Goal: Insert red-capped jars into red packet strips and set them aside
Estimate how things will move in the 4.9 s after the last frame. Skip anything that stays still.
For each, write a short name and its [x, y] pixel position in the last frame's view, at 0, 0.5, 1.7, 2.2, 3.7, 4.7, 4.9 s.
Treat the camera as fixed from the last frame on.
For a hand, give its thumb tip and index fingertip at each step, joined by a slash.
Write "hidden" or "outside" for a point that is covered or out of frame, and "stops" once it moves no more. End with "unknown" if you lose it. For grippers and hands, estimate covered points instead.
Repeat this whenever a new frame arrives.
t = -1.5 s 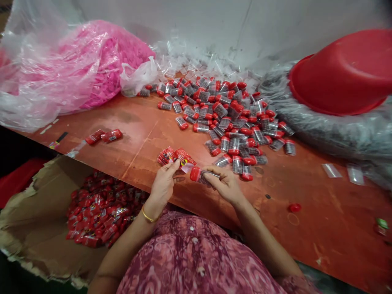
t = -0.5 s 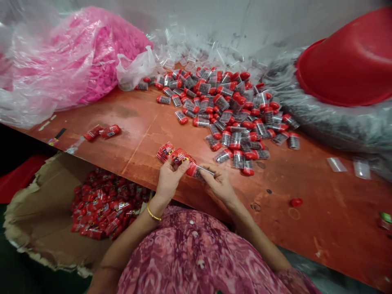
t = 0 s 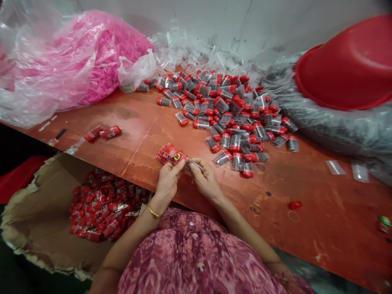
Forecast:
red-capped clear jar: [190, 166] [182, 162] [112, 147] [105, 142] stops
red-capped clear jar: [224, 158] [224, 158] [221, 158] [211, 158] hidden [211, 163] [212, 165]
red printed packet sleeve: [178, 158] [175, 157] [111, 146] [104, 141] stops
red printed packet sleeve: hidden hidden hidden hidden [197, 143] [186, 155] [187, 155]
left hand: [188, 161]/[183, 160] [183, 156]/[183, 159] [123, 150]/[106, 145] [170, 152]/[171, 150] [183, 147]/[178, 137] [186, 153]/[183, 155] [186, 151]/[183, 157]
right hand: [192, 166]/[188, 165] [191, 163]/[187, 164] [217, 161]/[217, 157] [204, 169]/[204, 163] [205, 142]/[203, 154] [209, 166]/[209, 165] [215, 173]/[210, 160]

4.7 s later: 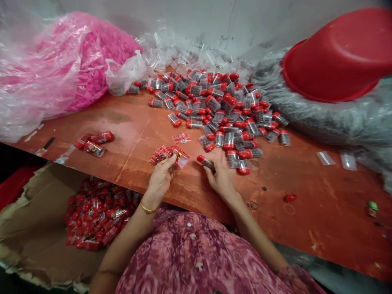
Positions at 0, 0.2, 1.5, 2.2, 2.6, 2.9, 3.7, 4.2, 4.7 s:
red-capped clear jar: [206, 163] [206, 166] [196, 174] [192, 167] [191, 163] [190, 165] stops
left hand: [179, 156]/[176, 157] [179, 153]/[177, 159] [184, 158]/[182, 165] [190, 162]/[186, 163] [191, 162]/[186, 160] [189, 161]/[186, 161] [179, 155]/[187, 158] [192, 165]/[190, 159] [187, 158]/[188, 158]
right hand: [204, 166]/[204, 165] [210, 172]/[204, 161] [202, 183]/[194, 173] [200, 172]/[194, 157] [193, 171]/[193, 157] [191, 171]/[188, 159] [185, 173]/[185, 161] [187, 174]/[186, 161] [189, 172]/[188, 162]

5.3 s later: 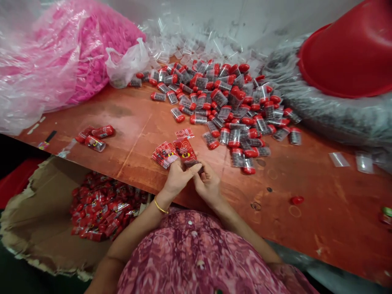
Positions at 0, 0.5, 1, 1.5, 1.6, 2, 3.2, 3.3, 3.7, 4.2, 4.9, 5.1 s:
red-capped clear jar: [188, 155] [198, 163] [204, 165] [205, 166] [204, 164] [196, 162] [192, 165] [192, 167] [191, 166] [188, 167] [185, 164] [185, 164]
red printed packet sleeve: [186, 152] [198, 162] [203, 165] [205, 166] [204, 164] [197, 161] [192, 164] [192, 166] [191, 166] [188, 167] [185, 163] [185, 163]
left hand: [203, 165]/[199, 156] [197, 169]/[200, 160] [202, 172]/[204, 163] [202, 173]/[204, 161] [203, 174]/[204, 160] [199, 168]/[200, 159] [198, 171]/[199, 153] [198, 171]/[200, 155] [199, 172]/[200, 155] [194, 171]/[191, 158] [192, 170]/[193, 162] [192, 169]/[194, 162]
right hand: [193, 171]/[191, 161] [205, 168]/[200, 165] [210, 168]/[206, 169] [202, 173]/[200, 169] [202, 173]/[197, 169] [205, 167]/[200, 165] [201, 166]/[197, 168] [202, 166]/[197, 168] [201, 167]/[197, 169] [195, 171]/[193, 157] [197, 168]/[193, 166] [195, 168]/[192, 168]

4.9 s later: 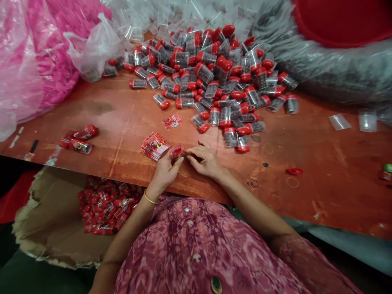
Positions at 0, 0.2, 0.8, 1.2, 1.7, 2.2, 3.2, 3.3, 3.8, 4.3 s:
red-capped clear jar: [176, 154] [176, 154] [175, 157] [179, 160] [185, 162] [70, 169] [90, 154] stops
red printed packet sleeve: [176, 153] [176, 153] [175, 157] [179, 161] [184, 162] [70, 172] [90, 154] stops
red printed packet sleeve: [171, 122] [171, 122] [171, 122] [171, 122] [171, 122] [171, 122] [171, 126] [174, 128] [175, 134] [186, 148]
stack of red packet sleeves: [155, 146] [155, 146] [155, 146] [155, 146] [155, 146] [155, 146] [163, 144] [169, 142] [164, 143] [159, 144]
left hand: [182, 158]/[183, 150] [182, 158]/[184, 150] [183, 159]/[181, 149] [183, 161]/[184, 152] [183, 165]/[187, 159] [79, 171]/[76, 178] [163, 144]/[159, 135] [167, 143]/[163, 133] [170, 140]/[173, 139] [169, 149]/[170, 142]
right hand: [187, 156]/[183, 155] [185, 156]/[182, 156] [187, 156]/[183, 155] [179, 160]/[173, 154] [182, 164]/[177, 155] [194, 155]/[190, 152] [172, 128]/[171, 126] [176, 129]/[175, 128] [182, 146]/[185, 124] [198, 150]/[187, 151]

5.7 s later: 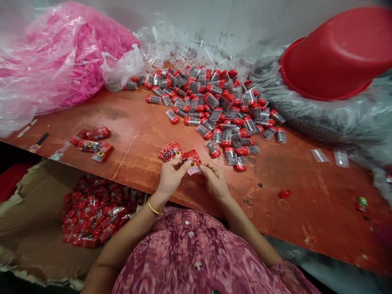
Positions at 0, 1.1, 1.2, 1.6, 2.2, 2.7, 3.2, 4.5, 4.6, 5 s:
red-capped clear jar: [213, 149] [214, 147] [214, 148] [208, 159] [210, 167] [203, 180] [199, 173] [192, 168] [189, 165] [185, 167]
red printed packet sleeve: [191, 161] [185, 158] [186, 157] [181, 158] [180, 160] [187, 165] [185, 163] [178, 156] stops
left hand: [194, 162]/[190, 170] [188, 156]/[182, 162] [187, 155]/[182, 160] [180, 157]/[178, 162] [178, 159]/[177, 163] [187, 163]/[185, 166] [188, 163]/[188, 161] [188, 158]/[191, 158] [192, 161]/[194, 160] [186, 155]/[187, 156]
right hand: [197, 166]/[196, 170] [206, 151]/[208, 152] [210, 149]/[217, 147] [213, 157]/[203, 150] [208, 172]/[208, 165] [202, 187]/[199, 174] [199, 178]/[198, 166] [191, 173]/[191, 171] [193, 170]/[191, 171] [189, 174]/[184, 170]

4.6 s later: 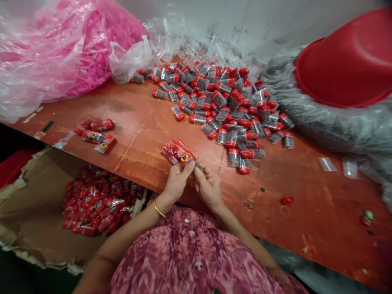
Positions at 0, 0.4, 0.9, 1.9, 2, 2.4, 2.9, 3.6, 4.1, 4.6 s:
red-capped clear jar: [192, 163] [188, 164] [149, 148] [125, 132] stops
red-capped clear jar: [233, 158] [233, 158] [233, 158] [213, 157] [213, 156] hidden hidden [217, 158] [214, 162] [214, 167]
red printed packet sleeve: [183, 156] [180, 155] [148, 146] [124, 132] stops
red printed packet sleeve: hidden hidden hidden [180, 142] [183, 141] [191, 138] [198, 140] [187, 151] stops
stack of red packet sleeves: [171, 150] [171, 150] [171, 150] [177, 150] [180, 149] [172, 146] stops
left hand: [195, 160]/[197, 159] [190, 153]/[190, 154] [163, 150]/[160, 153] [176, 143]/[178, 141] [179, 143]/[180, 140] [187, 145]/[175, 130] [185, 142]/[185, 132] [187, 147]/[183, 150] stops
right hand: [196, 168]/[194, 169] [191, 172]/[186, 168] [203, 156]/[204, 159] [210, 161]/[214, 151] [207, 157]/[206, 149] [194, 143]/[190, 152] [203, 138]/[202, 151] [206, 161]/[211, 157] [211, 165]/[213, 156] [214, 171]/[215, 162]

